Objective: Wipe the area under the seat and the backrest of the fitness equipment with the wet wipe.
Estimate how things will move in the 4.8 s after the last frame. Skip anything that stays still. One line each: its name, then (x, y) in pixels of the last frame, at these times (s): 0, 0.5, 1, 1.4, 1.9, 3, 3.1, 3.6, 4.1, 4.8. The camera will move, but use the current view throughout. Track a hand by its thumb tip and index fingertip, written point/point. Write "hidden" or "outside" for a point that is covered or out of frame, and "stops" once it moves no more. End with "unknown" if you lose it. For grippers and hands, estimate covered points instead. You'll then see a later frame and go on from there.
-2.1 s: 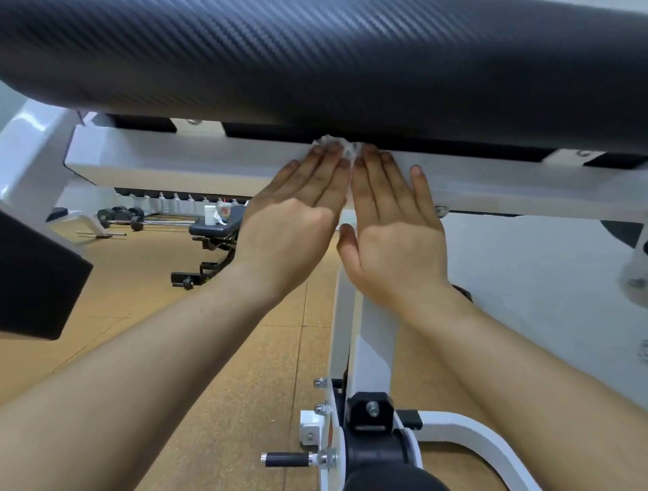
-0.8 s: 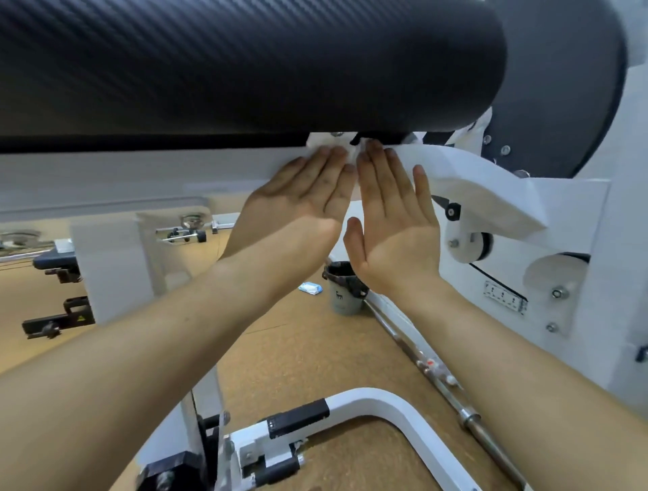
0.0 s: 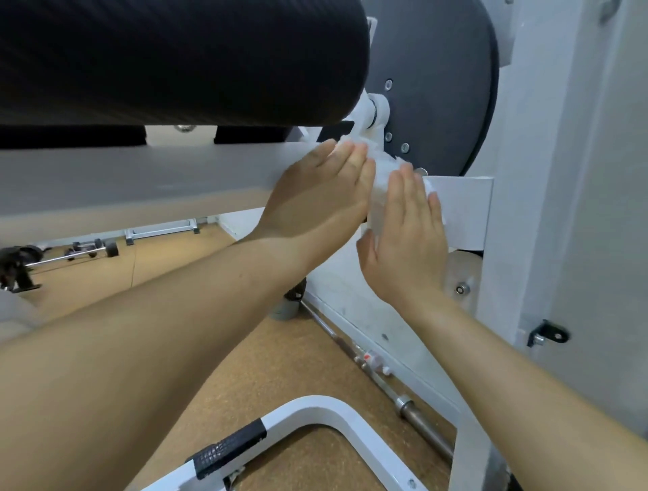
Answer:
white wet wipe: (381, 172) (400, 187) (347, 161) (384, 179) (229, 156) hidden hidden hidden hidden hidden
left hand: (350, 190)/(356, 167) (362, 193)/(392, 150) (311, 210)/(322, 187) (348, 189)/(368, 146) (177, 209)/(206, 167) unknown
right hand: (375, 229)/(402, 173) (391, 245)/(422, 190) (338, 227)/(368, 164) (390, 238)/(411, 178) (242, 238)/(255, 157) unknown

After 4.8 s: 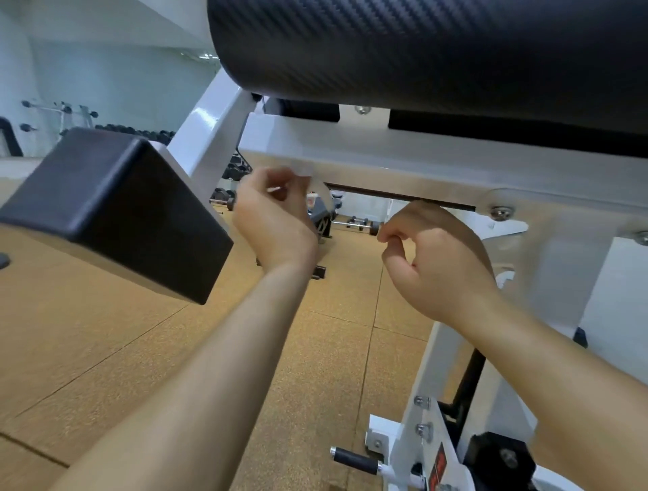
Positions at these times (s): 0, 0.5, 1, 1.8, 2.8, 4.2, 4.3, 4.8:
white wet wipe: (313, 183) (386, 194) (441, 208) (491, 215) (546, 218) (530, 221) (529, 222) (540, 216)
left hand: (303, 174)/(297, 170) (372, 186)/(367, 183) (427, 197)/(421, 196) (478, 196)/(481, 194) (514, 227)/(524, 221) (522, 226)/(528, 225) stops
right hand: (392, 240)/(380, 242) (426, 246)/(410, 247) (467, 261)/(457, 263) (531, 278)/(527, 264) (551, 243)/(563, 205) (603, 250)/(588, 231) (602, 250)/(588, 232) (594, 249)/(583, 232)

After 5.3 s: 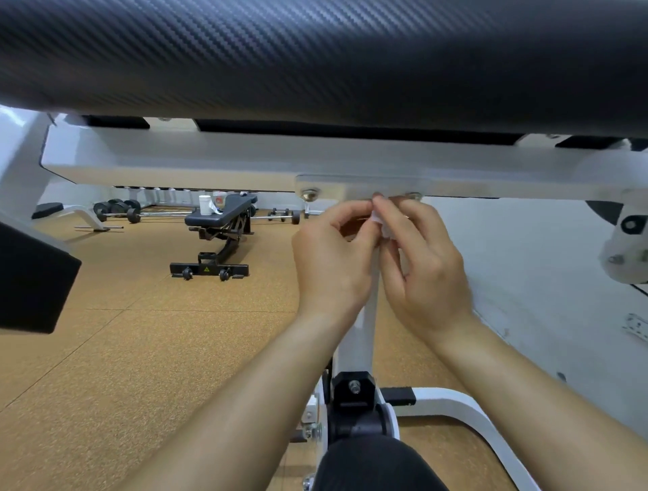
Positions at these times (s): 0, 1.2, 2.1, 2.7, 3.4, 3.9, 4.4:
white wet wipe: (379, 220) (393, 201) (392, 198) (425, 202) (439, 196) (514, 201) (575, 205)
left hand: (375, 217)/(382, 209) (330, 226)/(339, 227) (351, 225)/(360, 227) (362, 231)/(367, 233) (431, 248)/(430, 246) (483, 259)/(473, 257) (509, 261)/(502, 258)
right hand: (390, 231)/(382, 196) (409, 182)/(410, 191) (409, 188)/(411, 196) (435, 206)/(435, 189) (455, 195)/(450, 189) (531, 205)/(524, 193) (591, 208)/(588, 197)

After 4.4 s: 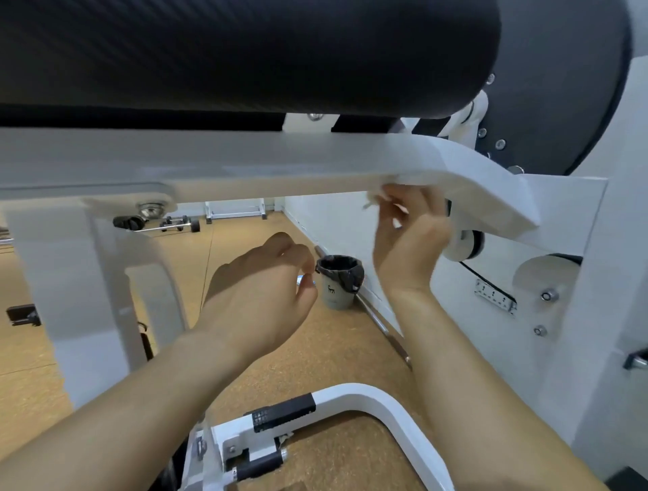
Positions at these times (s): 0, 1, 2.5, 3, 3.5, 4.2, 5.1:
white wet wipe: (376, 195) (489, 218) (498, 213) (523, 247) (511, 293) hidden hidden
left hand: (311, 269)/(310, 265) (353, 284)/(350, 290) (388, 278)/(383, 285) (392, 292)/(383, 295) (507, 307)/(506, 242) unknown
right hand: (389, 198)/(385, 186) (507, 220)/(498, 218) (556, 211)/(516, 219) (582, 259)/(554, 268) (539, 307)/(521, 298) unknown

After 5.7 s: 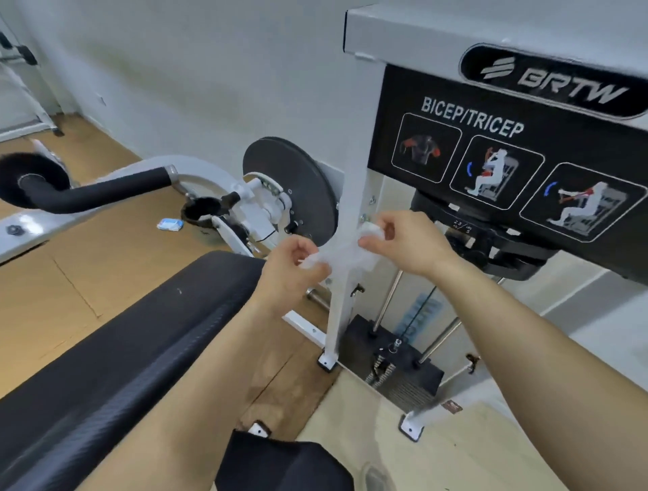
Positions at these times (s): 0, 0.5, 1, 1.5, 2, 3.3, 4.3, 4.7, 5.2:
white wet wipe: (345, 253) (367, 221) (364, 116) (390, 26) (412, 22) outside (581, 63) (491, 45) (400, 25)
left hand: (330, 265)/(318, 257) (335, 226)/(334, 215) (331, 116)/(331, 110) outside (396, 15)/(407, 9) outside (532, 67)/(560, 41) (460, 49)/(469, 27) (373, 25)/(384, 7)
right hand: (359, 240)/(385, 243) (381, 198)/(388, 198) (393, 77)/(401, 76) (426, 4)/outside (416, 31)/(432, 18) outside (581, 113)/(632, 58) (519, 52)/(549, 35) (423, 34)/(441, 25)

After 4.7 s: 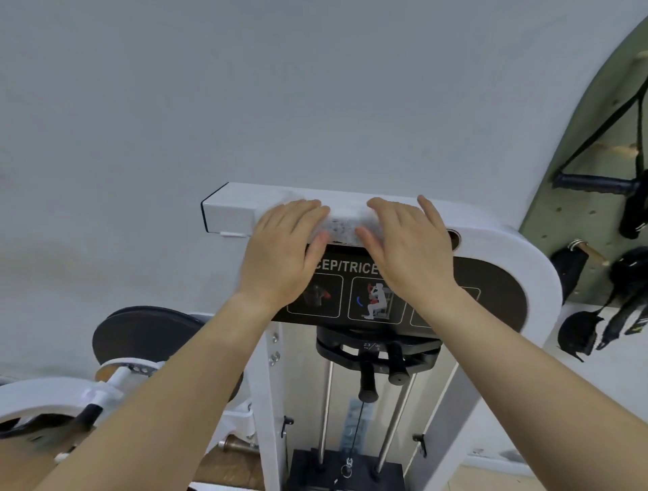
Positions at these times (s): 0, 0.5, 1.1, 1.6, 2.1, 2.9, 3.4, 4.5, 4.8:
white wet wipe: (342, 221) (258, 207) (421, 225) (464, 232) (458, 227) (243, 207) (228, 237) (241, 250) (241, 266)
left hand: (321, 229)/(319, 208) (233, 210)/(237, 192) (392, 230)/(397, 208) (430, 235)/(437, 210) (435, 236)/(437, 210) (224, 215)/(224, 194) (216, 258)/(224, 241) (228, 260)/(237, 249) (233, 276)/(244, 270)
right hand: (365, 225)/(377, 208) (283, 215)/(293, 202) (446, 242)/(452, 214) (482, 244)/(496, 221) (479, 235)/(485, 217) (269, 216)/(271, 200) (267, 267)/(244, 237) (252, 300)/(232, 255) (246, 307)/(236, 260)

